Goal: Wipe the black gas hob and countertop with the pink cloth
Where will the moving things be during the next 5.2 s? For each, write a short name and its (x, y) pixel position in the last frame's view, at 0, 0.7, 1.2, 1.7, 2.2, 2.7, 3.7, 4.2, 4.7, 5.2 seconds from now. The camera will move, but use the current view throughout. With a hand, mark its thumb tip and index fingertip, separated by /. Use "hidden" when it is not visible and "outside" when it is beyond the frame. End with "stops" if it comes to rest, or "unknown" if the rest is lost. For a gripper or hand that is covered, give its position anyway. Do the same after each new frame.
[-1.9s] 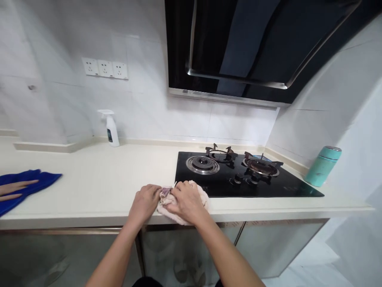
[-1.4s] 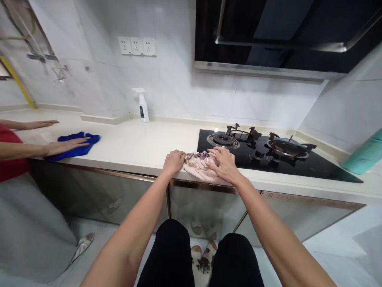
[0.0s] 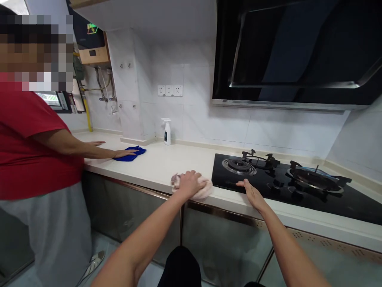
pink cloth: (192, 185) (227, 196) (200, 189) (170, 184) (217, 197) (182, 187) (183, 168) (201, 173) (199, 180) (219, 172)
left hand: (206, 182)/(201, 178) (246, 193)/(240, 187) (213, 185)/(208, 178) (186, 176)/(181, 174) (236, 193)/(228, 189) (196, 181)/(191, 177) (193, 161)/(188, 161) (214, 167)/(208, 167) (211, 174)/(209, 174) (231, 170)/(228, 168)
right hand: (245, 180)/(236, 186) (251, 176)/(237, 182) (248, 179)/(239, 185) (241, 180)/(234, 185) (241, 181)/(234, 186) (238, 186)/(233, 188) (232, 196)/(233, 189) (232, 192)/(232, 187) (232, 192)/(232, 188) (234, 189)/(234, 184)

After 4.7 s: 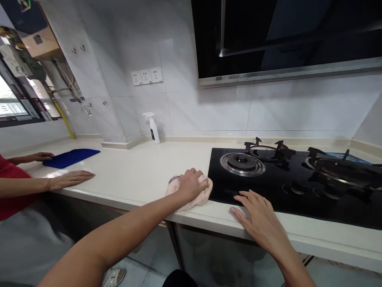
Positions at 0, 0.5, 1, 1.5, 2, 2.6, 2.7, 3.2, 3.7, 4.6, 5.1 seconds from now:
pink cloth: (190, 191) (215, 177) (214, 180) (224, 177) (221, 199) (208, 173) (204, 169) (159, 167) (185, 179) (143, 187) (149, 196)
left hand: (205, 181)/(202, 180) (230, 172)/(226, 169) (233, 184)/(223, 170) (248, 177)/(238, 169) (241, 216)/(238, 196) (221, 170)/(215, 166) (216, 165)/(210, 162) (173, 162)/(167, 160) (199, 176)/(192, 169) (157, 179)/(149, 173) (160, 191)/(155, 184)
right hand: (233, 210)/(233, 199) (235, 205)/(236, 194) (239, 202)/(240, 192) (245, 199)/(246, 187) (254, 197)/(254, 188) (246, 202)/(247, 193) (245, 202)/(246, 193) (242, 201)/(246, 193) (238, 202)/(242, 194) stops

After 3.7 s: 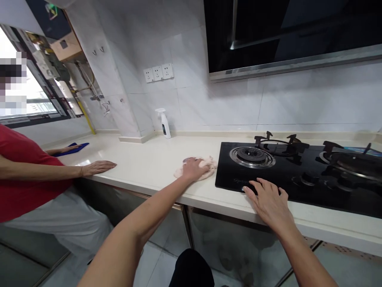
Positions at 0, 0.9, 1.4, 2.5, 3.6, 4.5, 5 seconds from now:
pink cloth: (196, 169) (159, 174) (165, 182) (228, 204) (234, 199) (239, 201) (237, 200)
left hand: (209, 167)/(202, 160) (171, 168)/(163, 163) (174, 178)/(169, 172) (238, 210)/(231, 182) (230, 198)/(226, 181) (226, 187)/(225, 183) (204, 183)/(203, 178)
right hand: (247, 190)/(251, 183) (246, 192)/(249, 184) (247, 192)/(249, 184) (250, 187)/(244, 177) (250, 181)/(259, 175) (234, 188)/(233, 183) (229, 192)/(230, 181)

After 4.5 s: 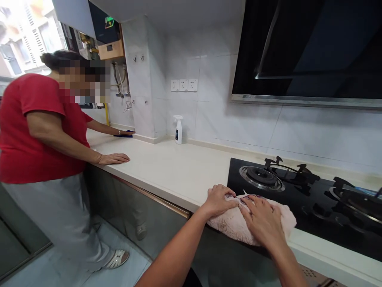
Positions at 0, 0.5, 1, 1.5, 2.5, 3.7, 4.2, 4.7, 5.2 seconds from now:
pink cloth: (249, 219) (247, 218) (219, 208) (214, 208) hidden (379, 260) (281, 219) (223, 198) (281, 210)
left hand: (238, 203)/(236, 198) (215, 193)/(213, 188) (203, 181)/(203, 181) (200, 181)/(202, 181) (201, 185)/(199, 179) stops
right hand: (246, 204)/(244, 199) (240, 208)/(241, 198) (203, 213)/(210, 200) (209, 222)/(211, 206) unknown

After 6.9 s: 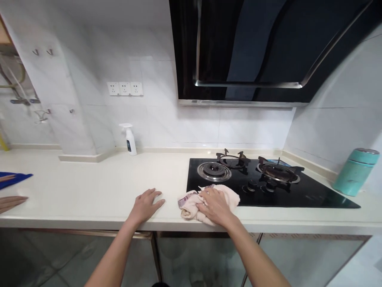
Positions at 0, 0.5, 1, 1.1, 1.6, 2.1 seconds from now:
pink cloth: (208, 204) (270, 211) (297, 205) (288, 209) (190, 202) (178, 208)
right hand: (200, 204)/(200, 198) (261, 206)/(259, 203) (279, 198)/(280, 196) (271, 199)/(273, 197) (179, 204)/(182, 197) (188, 206)/(189, 194)

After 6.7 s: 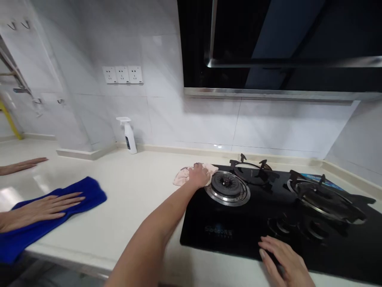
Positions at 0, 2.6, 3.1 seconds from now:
left hand: (209, 172)/(206, 171) (143, 217)/(144, 208) (142, 220)/(143, 211)

